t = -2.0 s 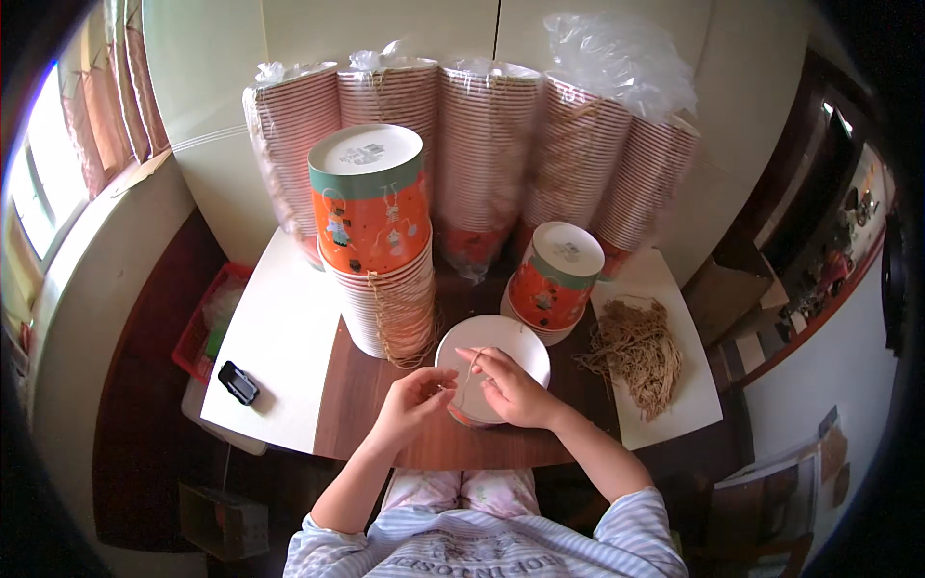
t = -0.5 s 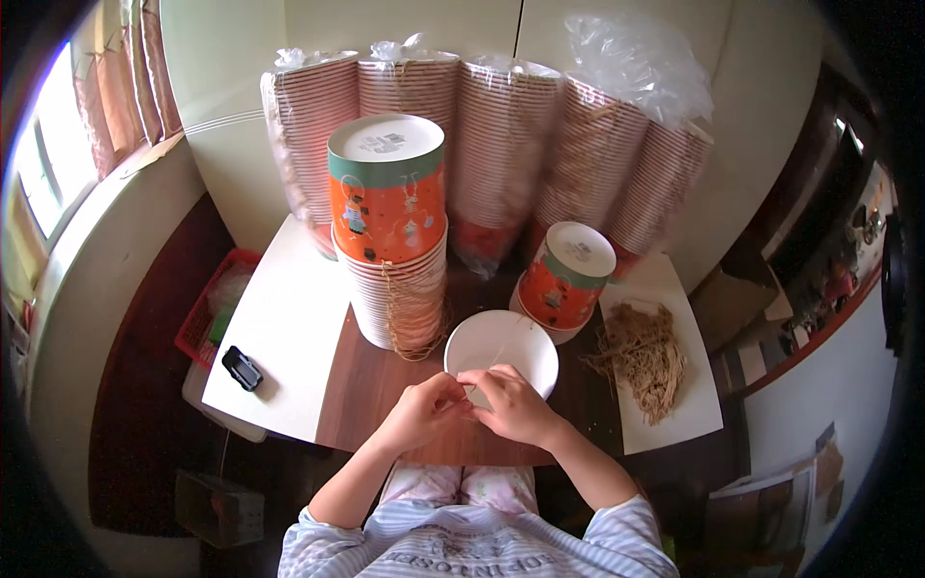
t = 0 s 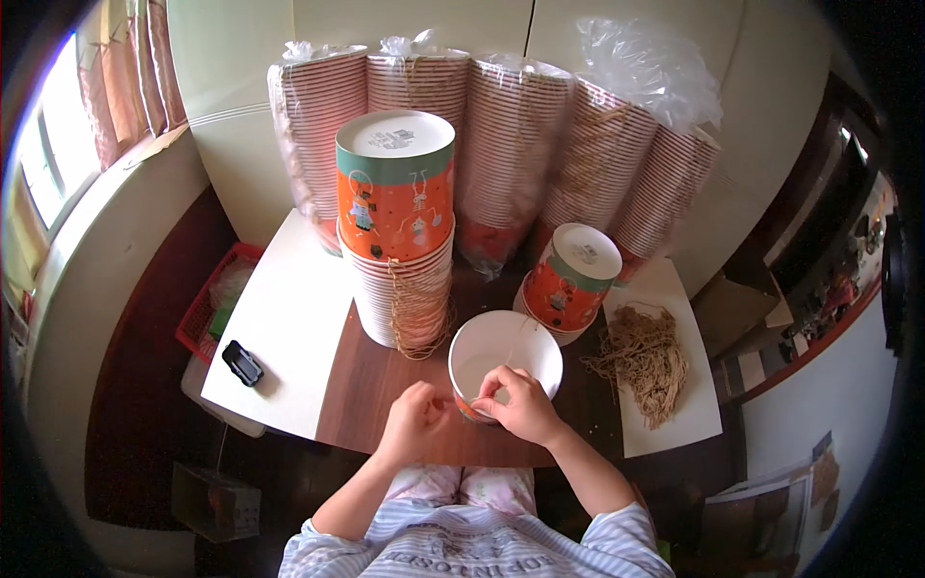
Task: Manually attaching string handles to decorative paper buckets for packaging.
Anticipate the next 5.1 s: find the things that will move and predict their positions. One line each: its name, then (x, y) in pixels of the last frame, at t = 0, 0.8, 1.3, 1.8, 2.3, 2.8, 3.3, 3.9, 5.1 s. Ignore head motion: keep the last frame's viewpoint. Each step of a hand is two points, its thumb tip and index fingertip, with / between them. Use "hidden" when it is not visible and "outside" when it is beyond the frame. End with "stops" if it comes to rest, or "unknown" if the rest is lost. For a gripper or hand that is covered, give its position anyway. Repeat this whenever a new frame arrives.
twine string handle: (499, 373) (502, 369) (504, 368) (506, 367) (513, 371) stops
left hand: (449, 410)/(446, 399) (460, 404)/(463, 395) (465, 410)/(468, 397) (462, 412)/(461, 371) (461, 405)/(455, 369) (459, 405)/(450, 370) (462, 414)/(465, 402) (464, 407)/(463, 405) (458, 398)/(453, 398)

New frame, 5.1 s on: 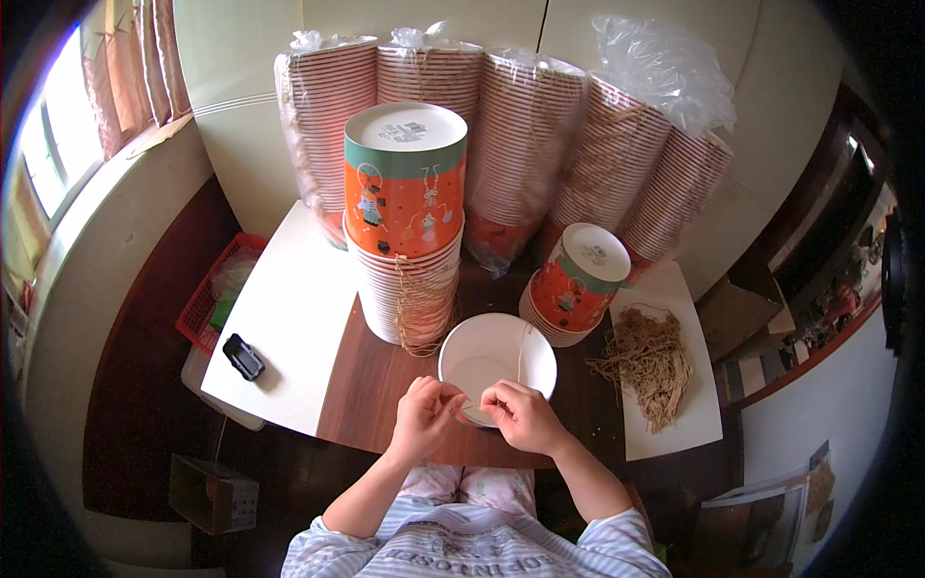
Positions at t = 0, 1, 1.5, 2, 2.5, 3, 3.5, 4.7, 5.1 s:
orange paper bucket: (497, 367) (491, 372) (491, 372) (489, 373) (491, 370) (499, 368) (502, 362) (408, 137) (409, 172)
twine string handle: (517, 376) (498, 415) (524, 418) (525, 420) (532, 415) (530, 415) (553, 397) (405, 234) (407, 275)
left hand: (462, 399)/(457, 398) (445, 420)/(446, 411) (444, 431)/(445, 421) (448, 422)/(454, 424) (453, 415)/(454, 415) (462, 416)/(456, 415) (429, 392)/(426, 383) (343, 165)/(351, 183) (345, 195)/(351, 212)
right hand: (487, 405)/(491, 404) (499, 416)/(506, 406) (469, 460)/(465, 450) (470, 454)/(467, 447) (468, 463)/(470, 464) (470, 461)/(468, 459) (509, 430)/(515, 411) (472, 172)/(466, 155) (466, 206)/(459, 183)

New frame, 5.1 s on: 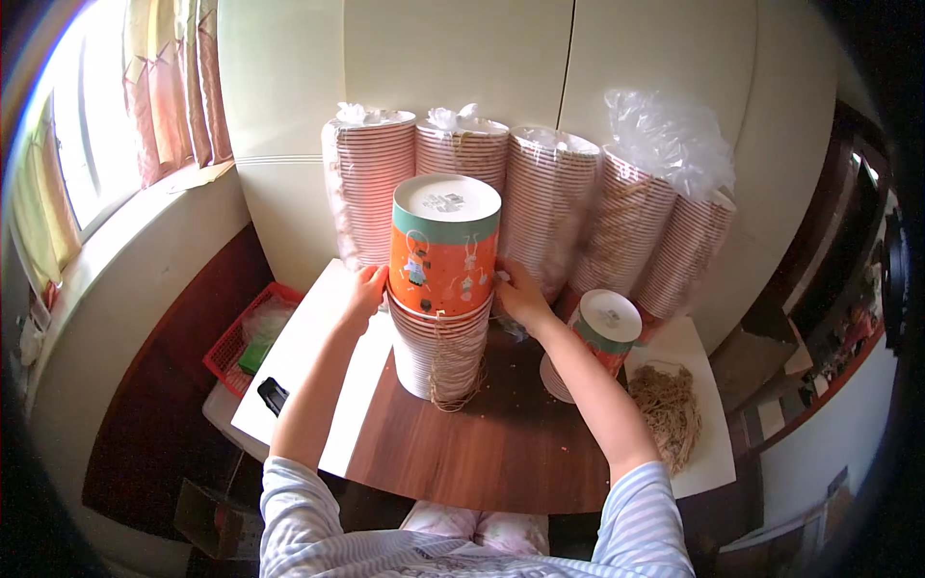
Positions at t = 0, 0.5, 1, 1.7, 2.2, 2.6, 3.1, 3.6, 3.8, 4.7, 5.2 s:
orange paper bucket: (600, 334) (600, 334) (600, 334) (595, 338) (609, 297) (591, 387) (519, 447) (514, 474) (505, 486) (506, 496) (505, 458)
left hand: (385, 262)/(390, 277) (387, 263)/(392, 277) (380, 275)/(386, 289) (475, 465)/(465, 464) (477, 466)/(467, 463) (476, 445)/(475, 423) (463, 430)/(463, 420) (460, 429)/(458, 429) (459, 429)/(457, 433) (468, 457)/(465, 462) (454, 437)/(447, 435)
right hand: (493, 276)/(487, 255) (494, 281)/(488, 259) (501, 298)/(501, 273) (599, 337)/(605, 335) (629, 304)/(637, 306) (672, 369)/(665, 367) (596, 438)/(578, 433) (582, 505)/(584, 499) (568, 511)/(567, 509) (538, 447)/(534, 448) (635, 447)/(629, 446)

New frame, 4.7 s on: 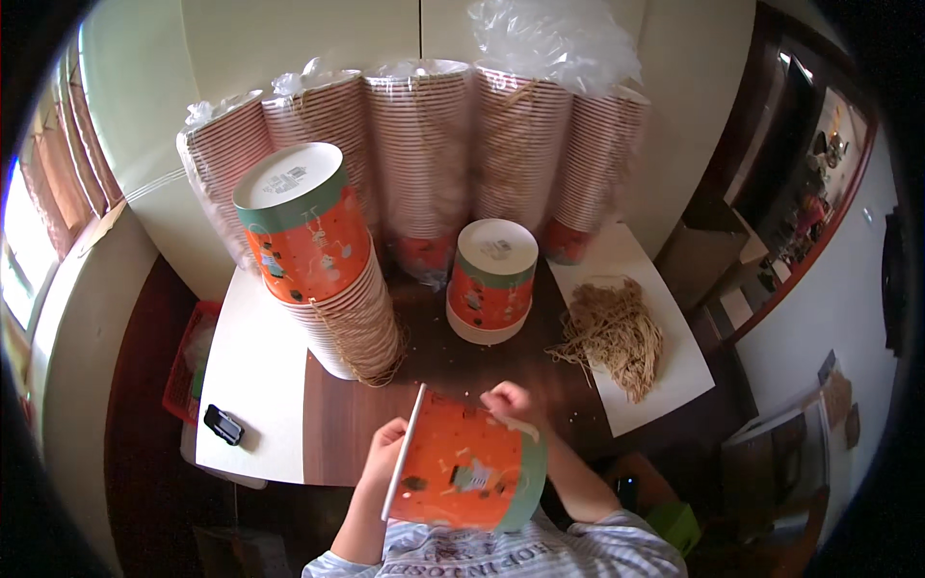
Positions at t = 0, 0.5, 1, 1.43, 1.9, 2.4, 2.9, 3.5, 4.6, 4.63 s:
orange paper bucket: (465, 462) (450, 425) (462, 422) stops
twine string handle: hidden hidden (583, 326) (534, 365) (525, 369) (524, 370) (523, 370) stops
left hand: (414, 431)/(413, 437) (391, 415)/(383, 415) (406, 428)/(396, 414) (405, 430)/(406, 421) (401, 433)/(405, 423) (402, 435)/(406, 424) (400, 435)/(409, 427) (405, 442)/(407, 431) stops
right hand: (487, 401)/(484, 401) (595, 375)/(589, 375) (581, 331)/(584, 331) (437, 410)/(432, 405) (416, 423)/(417, 421) (414, 423)/(418, 421) (414, 427)/(416, 424) stops

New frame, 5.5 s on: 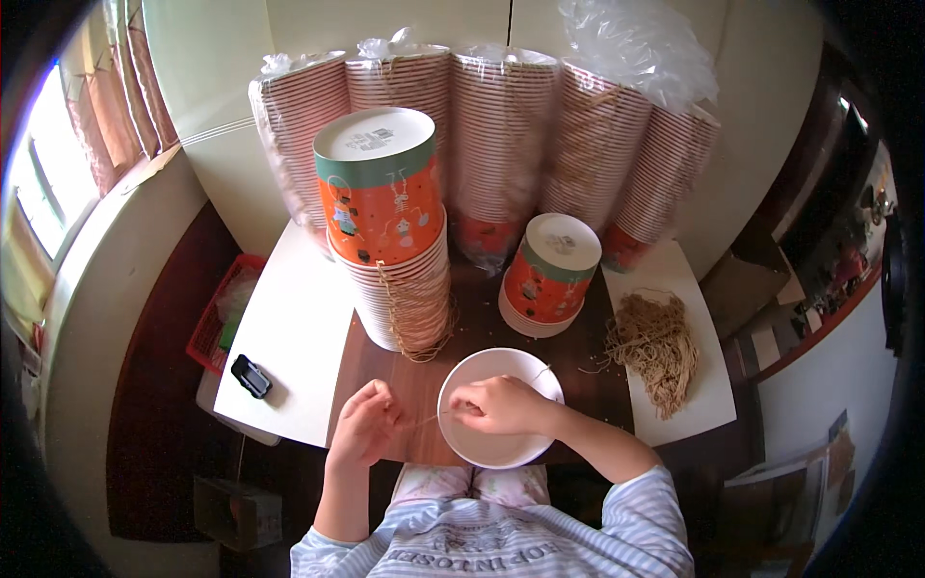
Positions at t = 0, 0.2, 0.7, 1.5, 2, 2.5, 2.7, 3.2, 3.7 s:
twine string handle: (449, 412) (450, 408) (460, 387) (493, 369) (491, 366) (466, 363) stops
left hand: (384, 394)/(384, 402) (427, 396)/(426, 396) (443, 401)/(449, 397) (427, 410)/(425, 400) (431, 412)/(420, 377) (415, 413)/(404, 396) (430, 423)/(427, 413) (423, 416)/(420, 405) (430, 417)/(426, 408)
right hand: (460, 415)/(458, 406) (464, 409)/(458, 392) (473, 393)/(461, 389) (442, 431)/(451, 422) (440, 417)/(442, 409) (445, 407)/(447, 400) stops

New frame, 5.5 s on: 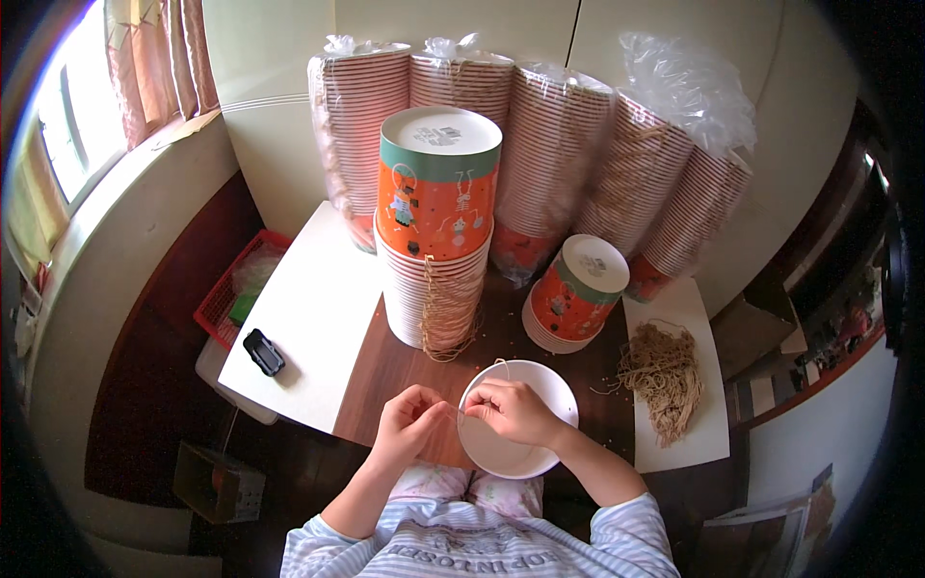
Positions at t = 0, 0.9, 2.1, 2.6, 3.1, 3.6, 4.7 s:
orange paper bucket: (517, 419) (519, 416) (537, 360) (525, 362) (519, 361) (523, 359) (527, 388)
twine string handle: (476, 390) (467, 417) (492, 430) (488, 432) (482, 439) (476, 465) (540, 453)
left hand: (445, 405)/(441, 407) (439, 398)/(434, 401) (477, 446)/(479, 437) (487, 443)/(485, 443) (485, 432)/(486, 435) (500, 403)/(502, 407) (522, 446)/(533, 439)
right hand: (468, 409)/(472, 405) (472, 423)/(476, 419) (477, 478)/(475, 472) (473, 489)/(467, 479) (475, 503)/(472, 502) (477, 512)/(474, 512) (614, 395)/(604, 429)

